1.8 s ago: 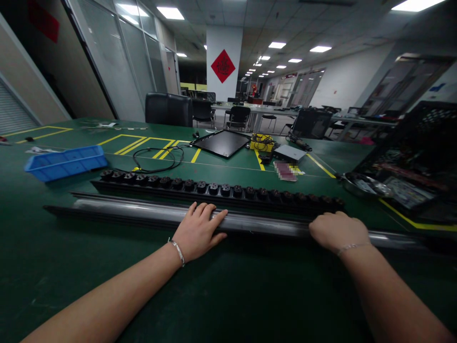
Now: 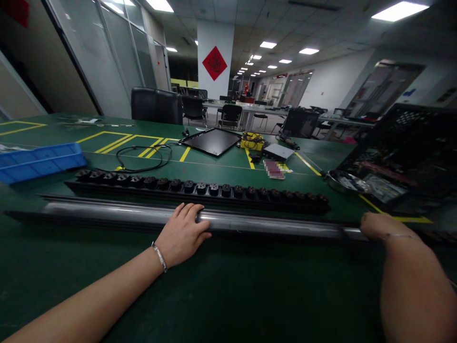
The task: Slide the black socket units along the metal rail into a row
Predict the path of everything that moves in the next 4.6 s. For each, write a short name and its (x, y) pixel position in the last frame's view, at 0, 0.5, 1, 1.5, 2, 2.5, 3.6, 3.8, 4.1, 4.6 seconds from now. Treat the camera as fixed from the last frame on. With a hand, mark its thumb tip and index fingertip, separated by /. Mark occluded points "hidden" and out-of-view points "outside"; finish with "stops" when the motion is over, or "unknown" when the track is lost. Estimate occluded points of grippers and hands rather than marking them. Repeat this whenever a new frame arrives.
long metal rail: (264, 226) (263, 228) (255, 228) (247, 227) (239, 230) (237, 227) stops
black socket unit: hidden (363, 234) (363, 234) (363, 234) (363, 234) (363, 234) (282, 226) (241, 223) (208, 217) (199, 217)
left hand: (208, 232)/(204, 229) (201, 233)/(199, 231) (178, 232)/(179, 233) (138, 223)/(146, 225) (212, 248)/(218, 220) (205, 236)/(209, 210) (203, 234)/(205, 207) (207, 241)/(215, 213) (222, 259)/(234, 230) (216, 252)/(220, 225)
right hand: (365, 225)/(364, 226) (385, 226)/(394, 225) unknown

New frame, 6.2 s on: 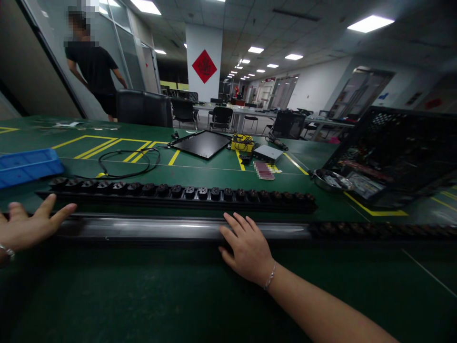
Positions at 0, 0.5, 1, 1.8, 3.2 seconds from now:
black socket unit: (316, 230) (316, 230) (316, 230) (320, 227) (234, 227)
right hand: (222, 247)/(220, 229) (222, 248)/(219, 229) (222, 248)/(218, 227) (321, 225)/(320, 226) (247, 230)/(236, 217)

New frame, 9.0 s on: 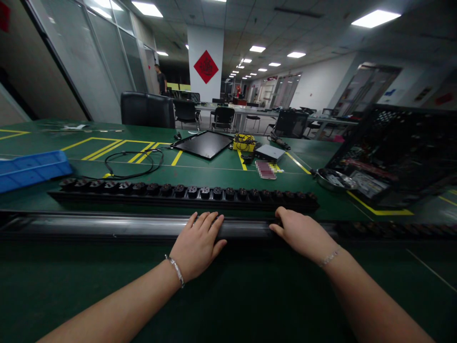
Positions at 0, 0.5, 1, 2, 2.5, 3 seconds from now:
black socket unit: (277, 226) (272, 226) (241, 226) (224, 222) (177, 219) (147, 217)
left hand: (225, 240)/(225, 218) (225, 239)/(224, 218) (224, 240)/(226, 216) (227, 246)/(231, 229) (196, 245)/(187, 226) (162, 233)/(157, 236)
right hand: (273, 225)/(278, 220) (267, 224)/(274, 222) (240, 232)/(241, 218) (232, 246)/(230, 228) (234, 247)/(233, 237) (235, 247)/(234, 239)

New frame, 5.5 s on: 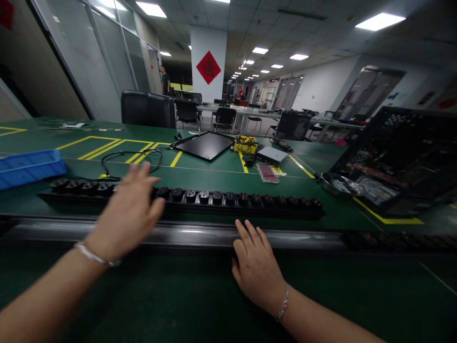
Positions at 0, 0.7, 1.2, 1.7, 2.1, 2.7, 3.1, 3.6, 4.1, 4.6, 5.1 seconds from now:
black socket unit: (349, 239) hidden hidden (330, 234) (297, 234) (238, 235) (227, 234) (215, 232) (193, 232) hidden hidden
right hand: (234, 257)/(234, 248) (308, 216)/(316, 215) unknown

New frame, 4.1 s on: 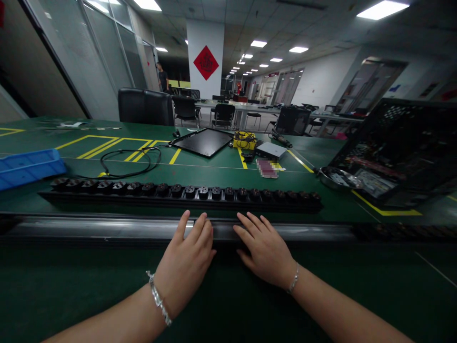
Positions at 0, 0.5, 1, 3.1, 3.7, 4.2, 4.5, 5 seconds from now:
black socket unit: (359, 232) (359, 232) (359, 232) (359, 232) (359, 232) (356, 230) (355, 229) (339, 225)
left hand: (217, 249)/(216, 230) (199, 256)/(190, 228) (177, 247)/(149, 238) (134, 185)/(118, 166) (224, 249)/(231, 223) (224, 247)/(229, 222) stops
right hand: (241, 249)/(234, 229) (242, 249)/(234, 229) (241, 248)/(233, 228) (241, 249)/(233, 229) (243, 253)/(233, 227) (335, 210)/(342, 206) (360, 223)/(358, 220) (339, 223)/(339, 224)

